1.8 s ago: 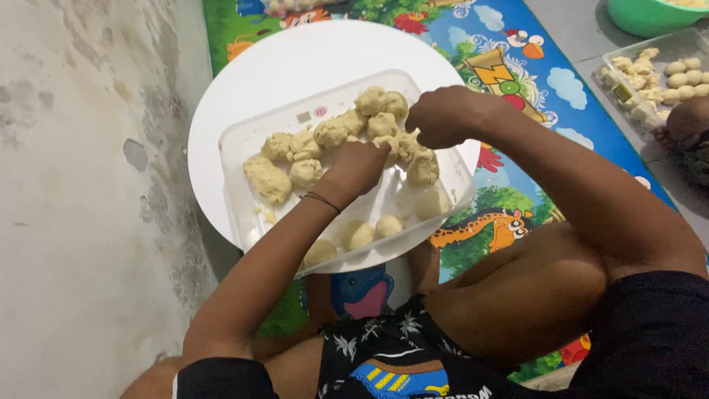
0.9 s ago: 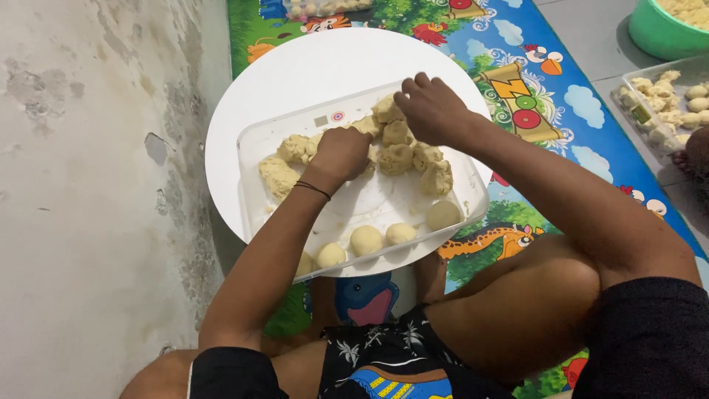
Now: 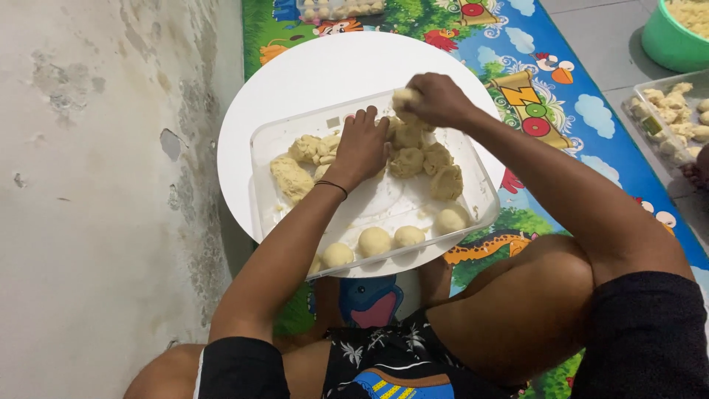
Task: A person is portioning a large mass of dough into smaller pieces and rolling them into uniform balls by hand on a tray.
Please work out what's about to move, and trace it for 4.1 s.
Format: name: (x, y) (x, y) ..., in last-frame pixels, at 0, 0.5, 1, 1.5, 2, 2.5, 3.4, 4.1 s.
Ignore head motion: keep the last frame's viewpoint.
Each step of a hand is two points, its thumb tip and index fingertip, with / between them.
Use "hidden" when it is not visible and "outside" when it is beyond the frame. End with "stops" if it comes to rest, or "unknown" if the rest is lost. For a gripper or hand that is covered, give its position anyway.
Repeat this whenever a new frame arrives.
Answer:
rough dough lump: (407, 102) (429, 83) (402, 113) (395, 120) stops
pale yellow dough piece: (421, 116) (421, 116) (422, 111) (424, 106) (425, 100) (432, 73) (385, 92) (409, 86)
left hand: (387, 147)/(383, 125) (388, 142)/(381, 122) (383, 149)/(373, 126) (380, 145)/(368, 121) (385, 130)/(373, 116) (391, 113)/(384, 95) (395, 102)/(383, 100) (377, 131)/(371, 106)
right hand: (401, 104)/(407, 94) (410, 71)/(426, 81) (423, 110)/(415, 106) (419, 125)/(415, 112) (419, 104)/(419, 96) (410, 53)/(417, 66) (384, 80)/(391, 100) (394, 83)/(418, 73)

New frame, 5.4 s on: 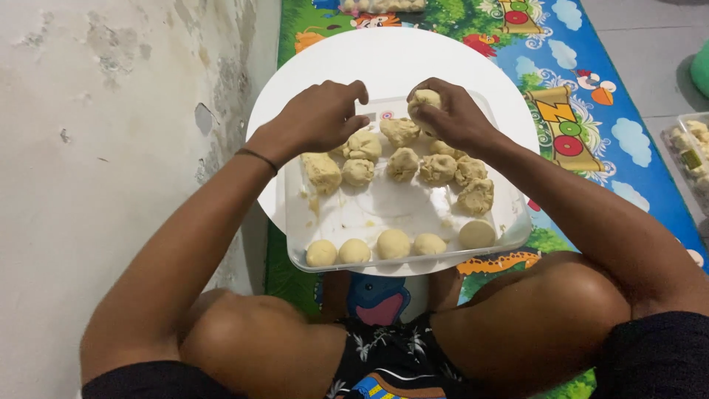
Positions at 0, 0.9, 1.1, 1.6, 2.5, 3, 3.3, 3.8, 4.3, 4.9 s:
pale yellow dough piece: (424, 105) (380, 121) (381, 124) (386, 142) (384, 135) (391, 133) (434, 98) (388, 141) (388, 137) (389, 121)
left hand: (362, 120)/(362, 105) (389, 116)/(382, 107) (388, 118)/(384, 115) (381, 139)/(374, 136) (380, 139)/(383, 131) (386, 151)/(379, 138) (363, 161)/(360, 139) (364, 180)/(361, 148) (379, 140)/(340, 99) (380, 120)/(376, 121)
right hand: (413, 111)/(410, 99) (387, 151)/(388, 100) (385, 152)/(385, 101) (385, 149)/(383, 127) (386, 152)/(385, 132) (378, 138)/(380, 140) (431, 91)/(423, 92) (405, 139)/(409, 125) (399, 116)/(419, 88) (391, 119)/(389, 93)

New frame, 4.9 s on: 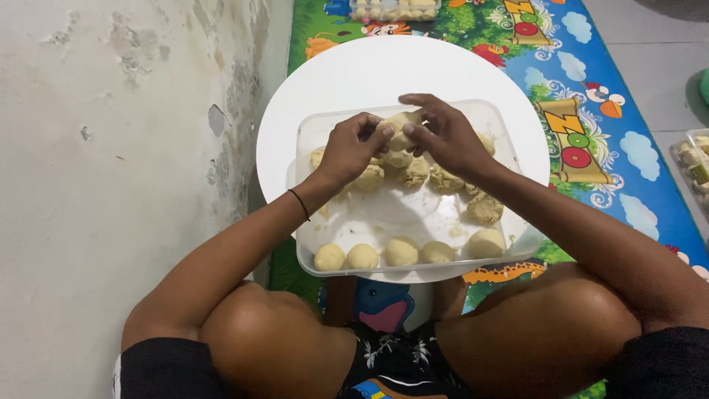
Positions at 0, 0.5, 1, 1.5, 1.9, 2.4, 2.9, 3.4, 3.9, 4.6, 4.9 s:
pale yellow dough piece: (401, 130) (402, 135) (403, 136) (405, 142) (412, 140) (413, 137) (406, 166) (398, 170) (388, 177) (398, 173) (384, 175)
left hand: (392, 128)/(387, 129) (405, 148)/(398, 133) (407, 155)/(407, 117) (409, 152)/(392, 140) (418, 149)/(407, 122) (417, 144)/(414, 120) (399, 164)/(405, 161) (385, 166)/(390, 176) (395, 188)/(384, 161) (397, 190)/(391, 167) (386, 188)/(377, 179)
right hand: (404, 127)/(402, 102) (414, 127)/(405, 121) (418, 138)/(409, 123) (397, 155)/(410, 131) (422, 133)/(413, 122) (424, 140)/(418, 133) (424, 175)/(419, 152) (402, 193)/(399, 152) (407, 177)/(409, 164) (411, 169)/(400, 159) (386, 185)/(379, 157)

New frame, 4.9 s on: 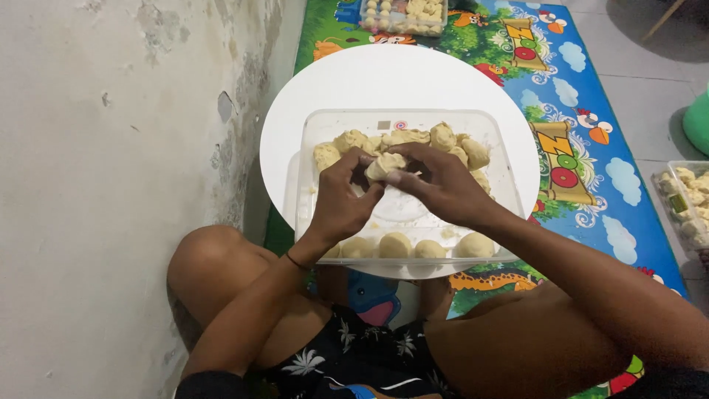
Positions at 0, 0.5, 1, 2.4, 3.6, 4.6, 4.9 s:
pale yellow dough piece: (385, 167) (385, 168) (393, 157) (403, 164) (385, 225) (382, 220) (379, 222)
left hand: (386, 181)/(379, 171) (380, 167)/(379, 165) (390, 180)/(386, 149) (424, 169)/(414, 149) (372, 191)/(392, 211) (345, 178)/(376, 206) (340, 189)/(368, 214)
right hand: (387, 176)/(382, 151) (391, 165)/(381, 167) (407, 160)/(398, 146) (433, 136)/(423, 135) (423, 208)/(389, 153) (421, 189)/(396, 211) (413, 190)/(387, 199)

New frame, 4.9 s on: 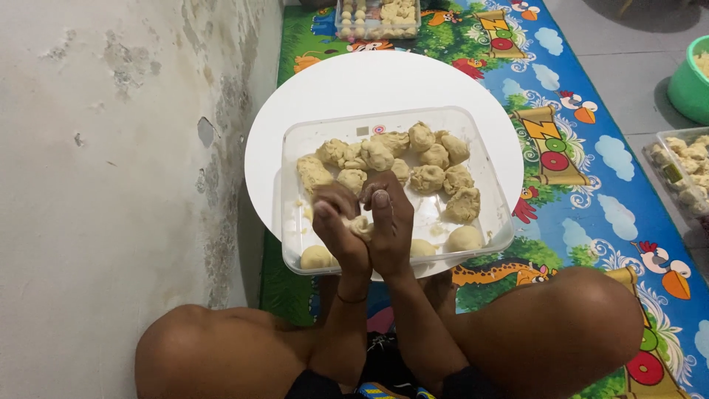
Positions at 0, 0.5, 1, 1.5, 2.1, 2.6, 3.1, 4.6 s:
pale yellow dough piece: (359, 226) (369, 229) (362, 233) (362, 225) (397, 220) (382, 179) (391, 174) (388, 187)
left hand: (318, 199)/(350, 220) (312, 201)/(342, 220) (320, 212)/(349, 228) (326, 200)/(360, 209) (329, 193)/(352, 180) (387, 187)/(376, 169) (387, 193)/(380, 163) (363, 191)/(361, 176)
right hand: (385, 191)/(363, 203) (402, 193)/(367, 218) (412, 205)/(365, 227) (383, 204)/(358, 182) (436, 194)/(391, 214) (398, 178)/(397, 168) (420, 176)/(409, 156) (409, 177)/(405, 156)

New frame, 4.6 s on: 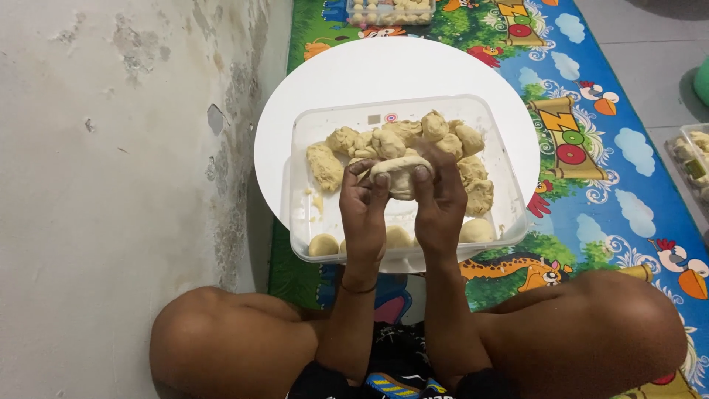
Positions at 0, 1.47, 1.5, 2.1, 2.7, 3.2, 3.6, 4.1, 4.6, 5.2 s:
pale yellow dough piece: (401, 175) (407, 183) (409, 181) (409, 180) (406, 173) (407, 178) (418, 185) (391, 176) (409, 180) (440, 181)
left hand: (376, 179)/(373, 164) (394, 184)/(381, 149) (396, 183)/(373, 144) (402, 182)/(385, 161) (388, 178)/(388, 154) (405, 196)/(397, 160) (413, 191)/(405, 171) (386, 181)/(371, 171) (397, 193)/(387, 196) (435, 199)/(407, 178)
right hand: (424, 165)/(420, 143) (418, 175)/(417, 162) (421, 173)/(422, 160) (425, 172)/(419, 170) (408, 184)/(414, 161) (405, 195)/(419, 162) (423, 187)/(425, 172) (417, 182)/(407, 161) (427, 190)/(433, 186) (424, 180)/(441, 150)

